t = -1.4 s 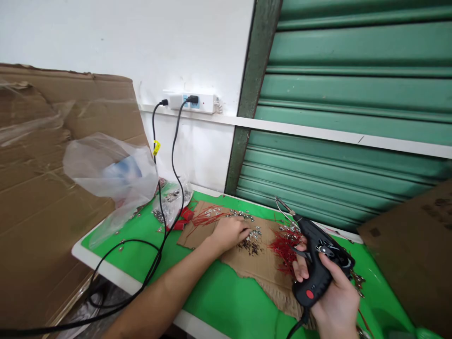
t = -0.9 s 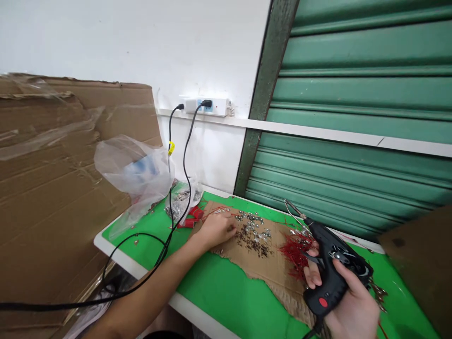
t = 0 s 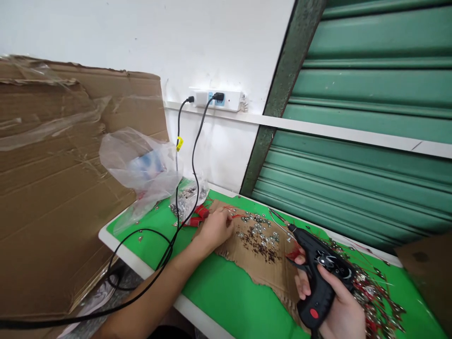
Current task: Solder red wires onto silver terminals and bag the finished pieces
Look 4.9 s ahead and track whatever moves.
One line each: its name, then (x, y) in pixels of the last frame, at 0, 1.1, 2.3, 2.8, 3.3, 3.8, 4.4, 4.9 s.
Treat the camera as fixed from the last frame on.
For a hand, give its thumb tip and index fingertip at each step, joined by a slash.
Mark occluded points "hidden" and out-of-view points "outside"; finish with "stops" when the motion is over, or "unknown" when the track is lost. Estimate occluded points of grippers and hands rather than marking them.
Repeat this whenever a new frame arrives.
black soldering gun: (320, 266) (293, 262) stops
short red wire: (237, 217) (231, 232) (234, 234) stops
left hand: (231, 221)/(231, 221) (227, 233)/(231, 236) (228, 240)/(232, 236) stops
right hand: (316, 265)/(304, 249) (284, 263)/(276, 275) (281, 266)/(275, 279) (281, 264)/(276, 280) (283, 267)/(274, 279) (282, 266)/(273, 276) (280, 266)/(274, 278) (282, 265)/(270, 271)

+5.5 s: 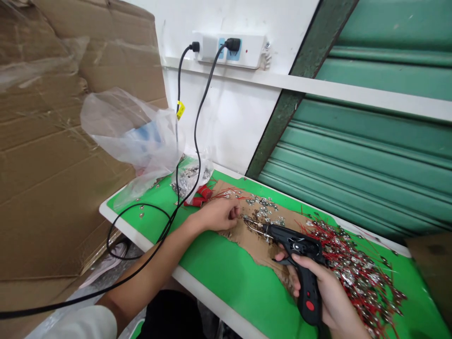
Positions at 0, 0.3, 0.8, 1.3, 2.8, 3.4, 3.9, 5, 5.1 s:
black soldering gun: (302, 250) (319, 255) (351, 262) (394, 280) (382, 270) (383, 271) (371, 265) (322, 250) (321, 250)
left hand: (233, 221)/(237, 217) (234, 221)/(238, 217) (233, 220)/(238, 219) (239, 223)/(242, 222) (249, 206)/(246, 212) (245, 216)/(244, 213) (249, 214)/(245, 212) (240, 196)/(238, 198) (242, 206)/(240, 208)
right hand: (291, 251)/(278, 256) (309, 257)/(295, 249) (354, 270)/(333, 243) (393, 285)/(371, 260) (381, 274)/(369, 248) (379, 274)/(359, 247) (368, 270)/(353, 247) (310, 252)/(294, 250) (308, 252)/(292, 250)

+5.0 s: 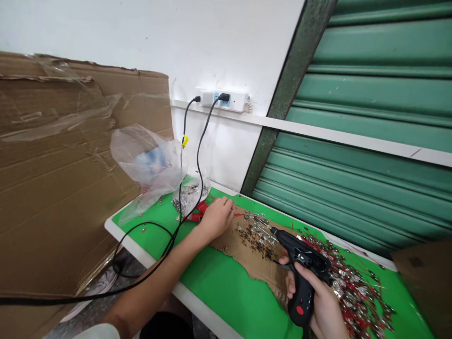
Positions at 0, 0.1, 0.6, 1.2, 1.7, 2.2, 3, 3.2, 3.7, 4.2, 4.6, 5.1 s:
black soldering gun: (305, 259) (304, 259) (298, 258) (288, 256) (290, 256) (287, 258) stops
short red wire: (237, 215) (238, 218) (236, 227) stops
left hand: (234, 211)/(232, 213) (236, 221)/(234, 223) (235, 232)/(237, 233) (235, 228)/(235, 230) (234, 227)/(239, 219) (232, 229)/(237, 224) stops
right hand: (295, 261)/(283, 262) (292, 261)/(281, 262) (287, 260)/(277, 262) (277, 257)/(269, 264) (280, 256)/(272, 262) (277, 259)/(270, 266) (274, 259)/(269, 269) (274, 260)/(270, 271) (273, 261)/(267, 267) stops

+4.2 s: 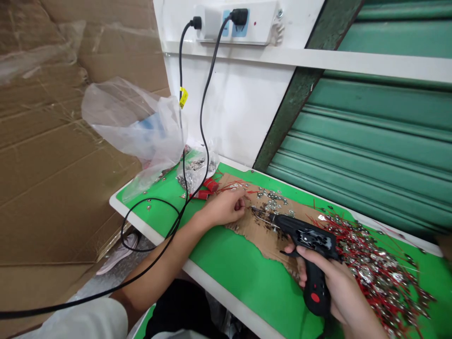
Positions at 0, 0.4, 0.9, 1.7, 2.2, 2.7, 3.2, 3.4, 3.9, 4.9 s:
black soldering gun: (311, 243) (311, 242) (311, 242) (312, 241) (311, 241) (313, 241) (313, 241) (312, 242) (337, 249) (359, 251)
left hand: (242, 209)/(251, 202) (240, 210)/(250, 202) (241, 210)/(251, 201) (242, 210)/(251, 200) (242, 210)/(252, 201) (242, 210)/(252, 201) (243, 210)/(252, 202) (242, 210)/(252, 201) (243, 210)/(251, 201) (247, 210)/(252, 190)
right hand: (295, 244)/(284, 249) (295, 244)/(287, 251) (295, 244)/(285, 249) (299, 242)/(285, 246) (300, 242)/(285, 246) (300, 242)/(286, 246) (301, 243)/(287, 246) (299, 243)/(287, 246) (323, 248)/(307, 245) (353, 255)/(336, 242)

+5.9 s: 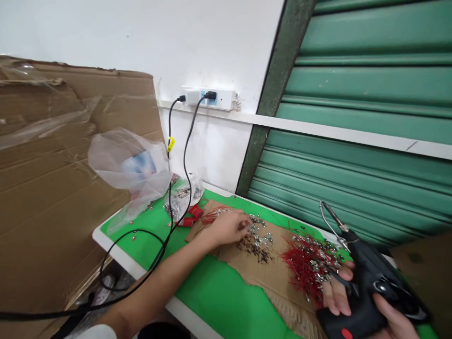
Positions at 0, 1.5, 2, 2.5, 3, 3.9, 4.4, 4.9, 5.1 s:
black soldering gun: (369, 282) (343, 274) (341, 272) (336, 268) (310, 263) (299, 261) (294, 259) (281, 261) (283, 262)
short red wire: hidden hidden hidden (229, 217) (231, 216) (229, 218) (228, 224) (228, 230) (228, 230)
left hand: (248, 229)/(253, 228) (251, 233)/(249, 231) (242, 231)/(241, 231) (217, 220)/(218, 220) (223, 212)/(222, 216) (222, 226)/(229, 226) (225, 230)/(229, 225) (223, 233)/(229, 224) (225, 234)/(228, 227)
right hand: (365, 285)/(353, 269) (342, 281)/(331, 261) (339, 281)/(328, 259) (333, 275)/(324, 256) (304, 268)/(295, 250) (293, 264)/(283, 254) (286, 261)/(277, 257) (272, 262)/(264, 271) (274, 263)/(265, 272)

